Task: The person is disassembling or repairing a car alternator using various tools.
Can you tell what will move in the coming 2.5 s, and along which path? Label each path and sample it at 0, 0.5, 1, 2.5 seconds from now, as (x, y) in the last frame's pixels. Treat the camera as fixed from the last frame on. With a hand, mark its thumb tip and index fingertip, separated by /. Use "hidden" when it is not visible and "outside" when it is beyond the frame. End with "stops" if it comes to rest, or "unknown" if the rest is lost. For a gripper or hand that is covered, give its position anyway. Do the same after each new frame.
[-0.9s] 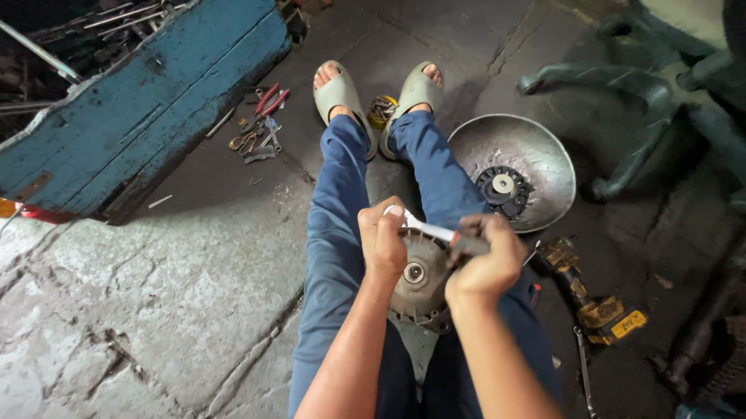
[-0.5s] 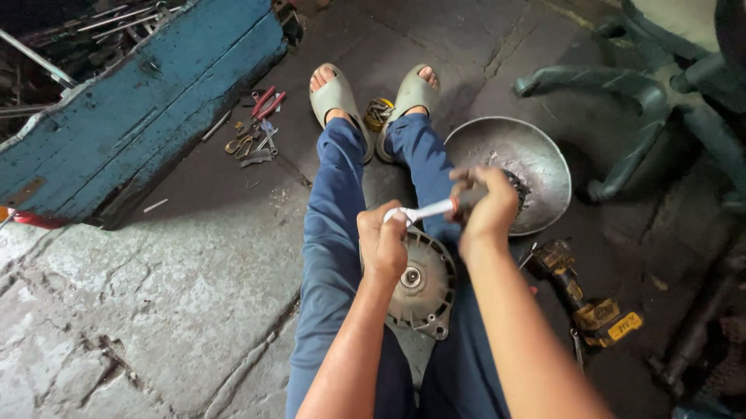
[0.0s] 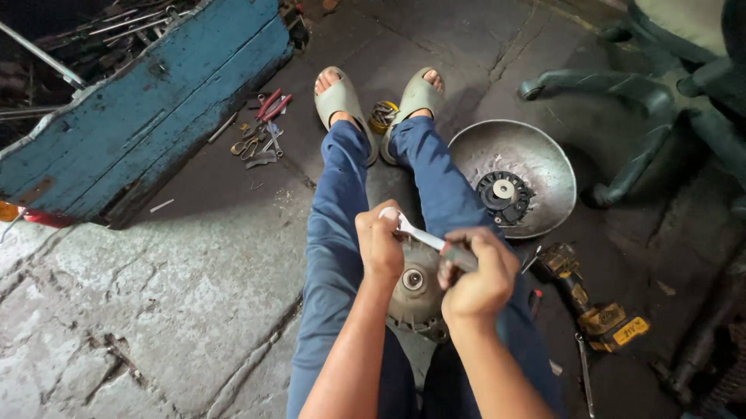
ratchet wrench with grey and red handle: (431, 241) (429, 202) (417, 261) (431, 198)
right hand: (486, 238)/(454, 241) (468, 161)/(446, 170) (465, 273)/(429, 276) (470, 150)/(447, 156)

